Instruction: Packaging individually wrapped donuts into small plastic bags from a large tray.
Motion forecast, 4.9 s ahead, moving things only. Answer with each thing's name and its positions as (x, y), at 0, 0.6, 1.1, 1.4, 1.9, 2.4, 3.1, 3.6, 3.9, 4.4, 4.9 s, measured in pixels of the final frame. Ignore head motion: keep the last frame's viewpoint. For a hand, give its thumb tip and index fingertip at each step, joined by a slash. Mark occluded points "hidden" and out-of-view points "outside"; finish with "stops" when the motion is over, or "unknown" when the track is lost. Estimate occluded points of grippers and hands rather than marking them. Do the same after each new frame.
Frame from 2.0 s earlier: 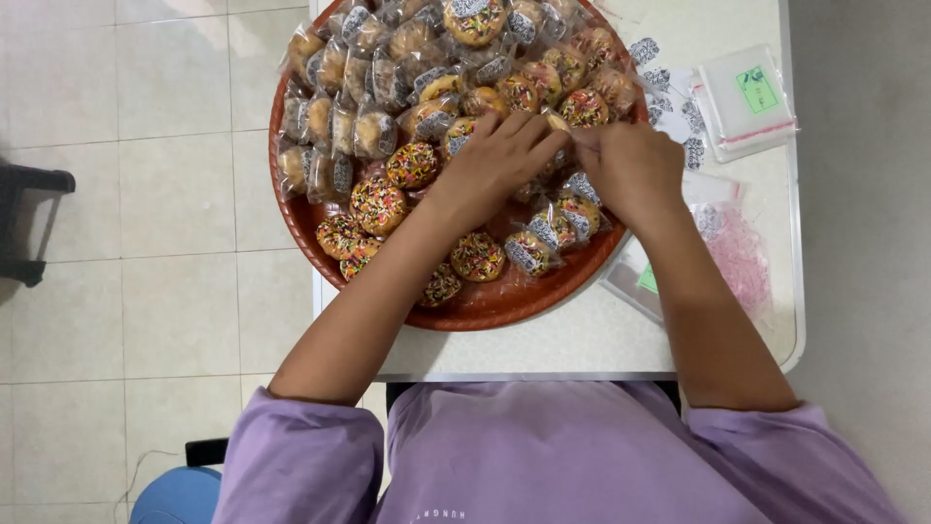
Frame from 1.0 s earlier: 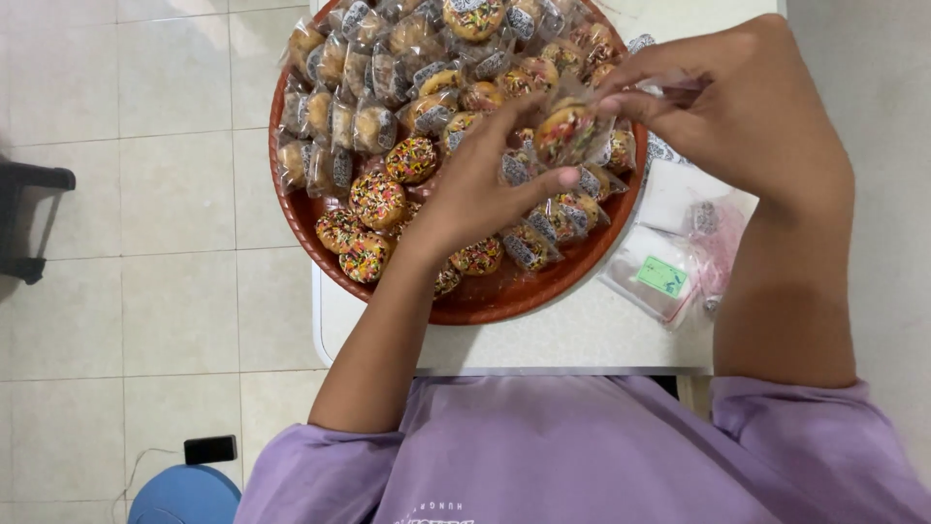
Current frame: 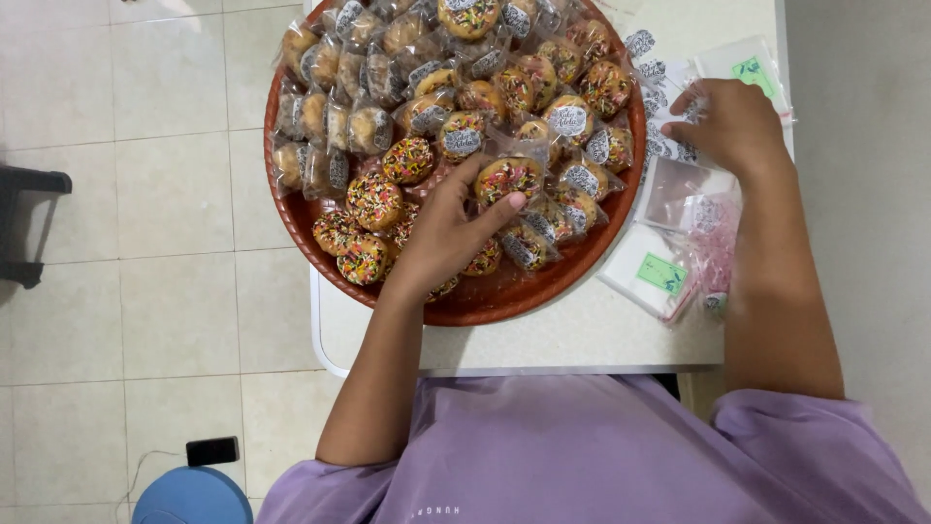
sprinkle donut in clear bag: (509, 182) (511, 185) (513, 184) (513, 185) (575, 206) (557, 199) (554, 197) (549, 188) (541, 189) stops
black-and-white printed label: hidden hidden hidden (681, 114) (626, 135) (584, 148) (576, 192) (559, 178) (551, 172) (545, 176) (546, 182)
bunch of thin pink peel-off strips: hidden hidden hidden hidden hidden (644, 134) (636, 140) (629, 139) (626, 138) stops
left hand: (521, 195)/(516, 161) (524, 199)/(519, 164) (526, 197)/(518, 165) (528, 198)/(526, 169) (584, 229)/(603, 174) (575, 220)/(579, 173) (561, 220)/(567, 178) (549, 204)/(555, 161) (552, 216)/(535, 138) (553, 222)/(545, 145) (550, 213)/(548, 146)
right hand: (663, 130)/(676, 116) (664, 133)/(683, 121) (667, 128)/(681, 116) (670, 113)/(682, 112) (636, 138)/(625, 139) (595, 146)/(598, 142) (588, 183)/(591, 188) (591, 132)/(571, 167) (573, 168)/(555, 149) (570, 175)/(548, 157) (562, 160)/(540, 141)

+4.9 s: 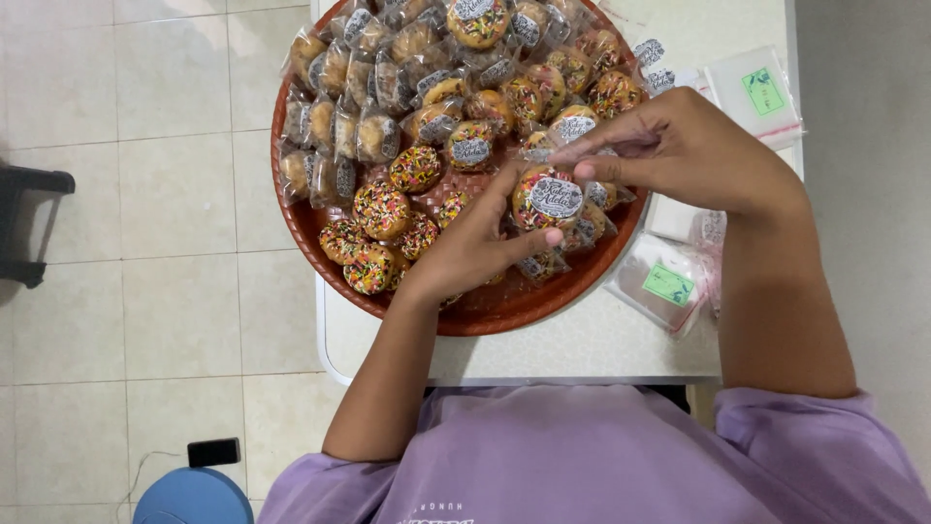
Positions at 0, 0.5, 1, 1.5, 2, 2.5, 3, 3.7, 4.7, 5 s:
black-and-white printed label: (556, 198) (563, 204) (555, 202) (549, 201) (540, 199) (537, 199) (541, 205) (547, 214) (539, 216) (531, 204)
bunch of thin pink peel-off strips: (633, 154) (636, 155) (626, 147) (616, 138) (591, 166) (595, 185) (587, 186) (619, 180) (643, 178) (671, 149)
left hand: (560, 230)/(558, 162) (550, 193)/(561, 170) (536, 169)/(546, 155) (546, 175)/(547, 165) (534, 174)/(536, 161) (531, 168)/(543, 160) (546, 188)/(549, 187) (543, 194)/(547, 183) (532, 186)/(535, 187) (512, 171)/(520, 171)
right hand: (573, 177)/(550, 157) (572, 186)/(570, 181) (586, 154)/(585, 162) (554, 156)/(551, 167) (534, 189)/(541, 173) (539, 175)/(542, 172) (568, 178)/(566, 197) (564, 173)/(552, 166) (601, 156)/(597, 169) (712, 93)/(695, 110)

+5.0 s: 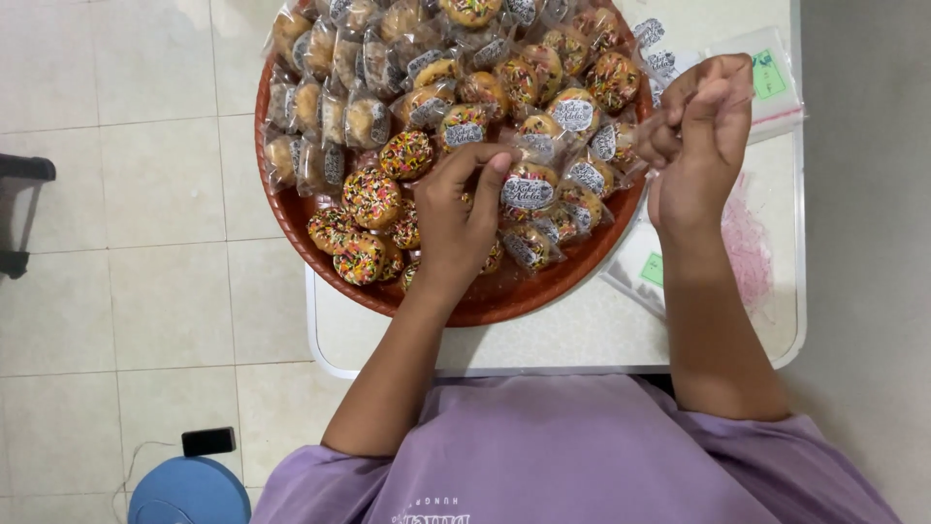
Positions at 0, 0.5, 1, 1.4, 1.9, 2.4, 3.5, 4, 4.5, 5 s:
sprinkle donut in clear bag: (527, 188) (523, 192) (510, 187) (501, 185) (516, 183) (528, 169) (546, 153) (542, 158) (531, 157) (542, 154)
black-and-white printed label: (527, 192) (523, 197) (509, 191) (498, 189) (516, 187) (527, 175) (546, 157) (540, 162) (525, 171) (595, 111)
bunch of thin pink peel-off strips: (672, 134) (642, 134) (652, 107) (616, 145) (622, 124) (612, 146) (627, 140) (623, 144) (619, 112) (589, 162)
left hand: (507, 157)/(516, 157) (502, 161)/(511, 161) (485, 155)/(498, 157) (467, 147)/(488, 152) (485, 147)/(504, 155) (493, 138)/(509, 137) (508, 140)/(508, 165) (512, 159)/(503, 179) (524, 192)/(531, 133) (534, 181)/(542, 146)
right hand: (717, 75)/(698, 93) (653, 87)/(653, 97) (647, 62)/(636, 63) (572, 130)/(596, 132) (618, 99)/(605, 124) (561, 130)/(560, 137) (580, 123)/(579, 143) (569, 146)/(579, 157) (558, 127)/(571, 120) (568, 179)/(545, 131)

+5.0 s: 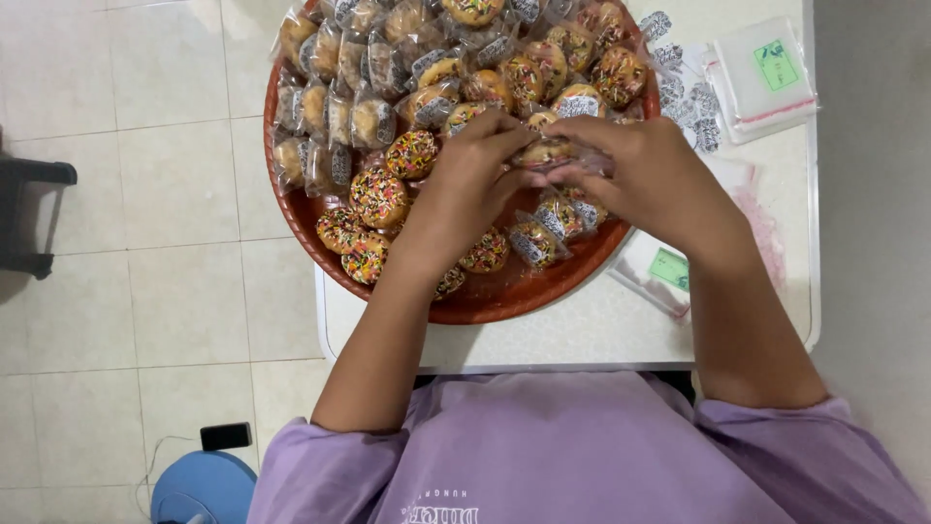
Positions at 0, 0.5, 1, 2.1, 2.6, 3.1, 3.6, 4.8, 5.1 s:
sprinkle donut in clear bag: (545, 153) (668, 42) (614, 75) (591, 91) stops
black-and-white printed label: (598, 109) (669, 46) (608, 81) (588, 96) stops
clear bag of pink plastic strips: (759, 240) (759, 240) (759, 240) (759, 240) (759, 240) (759, 240) (764, 279) (513, 179) (504, 185)
bunch of thin pink peel-off strips: (594, 160) (717, 75) (648, 83) (626, 171) (745, 163) (862, 155) hidden (649, 181) (654, 206)
left hand: (539, 180)/(546, 145) (587, 110)/(617, 83) (585, 124)/(591, 96) (625, 176)/(609, 162) (662, 230)/(709, 171) (705, 239)/(744, 182) (682, 221)/(718, 210) (518, 212)/(525, 193) (538, 236)/(551, 212)
right hand: (573, 177)/(549, 130) (661, 53)/(687, 43) (605, 87)/(630, 73) (685, 124)/(642, 154) (722, 143)/(680, 167) (889, 122)/(846, 149) outside/(920, 167) (597, 160)/(574, 138) (593, 185)/(592, 168)

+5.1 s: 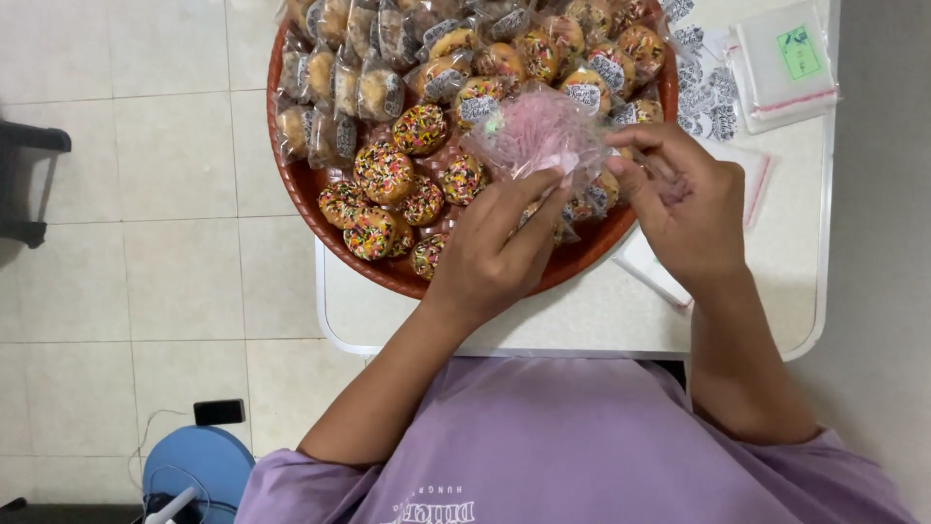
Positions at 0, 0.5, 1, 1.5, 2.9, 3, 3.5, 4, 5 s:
clear bag of pink plastic strips: (538, 135) (542, 130) (531, 137) (561, 122) (580, 254) (576, 262) (564, 273) (584, 260) (569, 265)
bunch of thin pink peel-off strips: (672, 185) (645, 198) (623, 176) (653, 163) (619, 184) (622, 186) (623, 185) (616, 192) (633, 228)
left hand: (552, 212)/(566, 187) (570, 190)/(568, 167) (567, 169)/(571, 159) (548, 144)/(567, 142) (519, 212)/(532, 214) (504, 214)/(531, 219) (514, 217)/(525, 222) (544, 238)/(550, 232) (534, 237)/(527, 251)
right hand: (610, 161)/(609, 145) (581, 170)/(609, 153) (586, 159)/(592, 155) (585, 147)/(588, 136) (581, 198)/(586, 209) (581, 205)/(587, 213) (582, 233)/(580, 225) (563, 219)/(568, 227) (609, 229)/(591, 250)

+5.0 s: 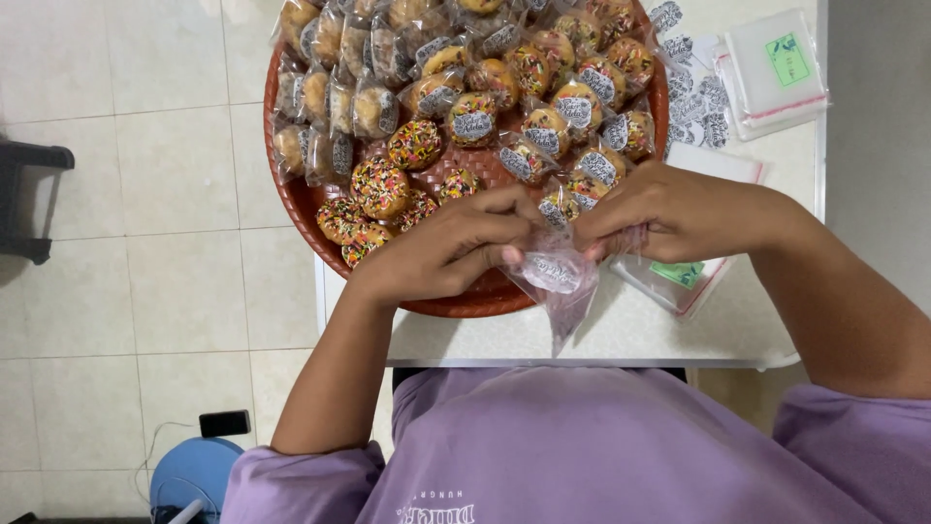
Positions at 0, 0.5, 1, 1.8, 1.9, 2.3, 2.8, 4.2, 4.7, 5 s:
clear bag of pink plastic strips: (559, 282) (563, 267) (620, 261) (600, 258) (598, 260) (609, 264) (600, 266) stops
bunch of thin pink peel-off strips: (626, 240) (669, 223) (723, 157) (596, 219) hidden hidden hidden hidden hidden hidden
left hand: (525, 253)/(519, 266) (526, 223)/(533, 236) (611, 209)/(616, 216) (573, 183)/(569, 210) (568, 179)/(567, 205) (576, 192)/(585, 216) (608, 228)/(576, 221) (605, 221)/(573, 218) (575, 226)/(562, 220) (582, 214)/(559, 209)
right hand: (602, 241)/(585, 263) (620, 250)/(588, 230) (676, 127)/(640, 171) (598, 230)/(593, 226) (595, 233)/(609, 247) (633, 230)/(629, 249) (609, 237)/(599, 240) (605, 229)/(599, 236) (601, 226)/(597, 222) (624, 258)/(608, 239)

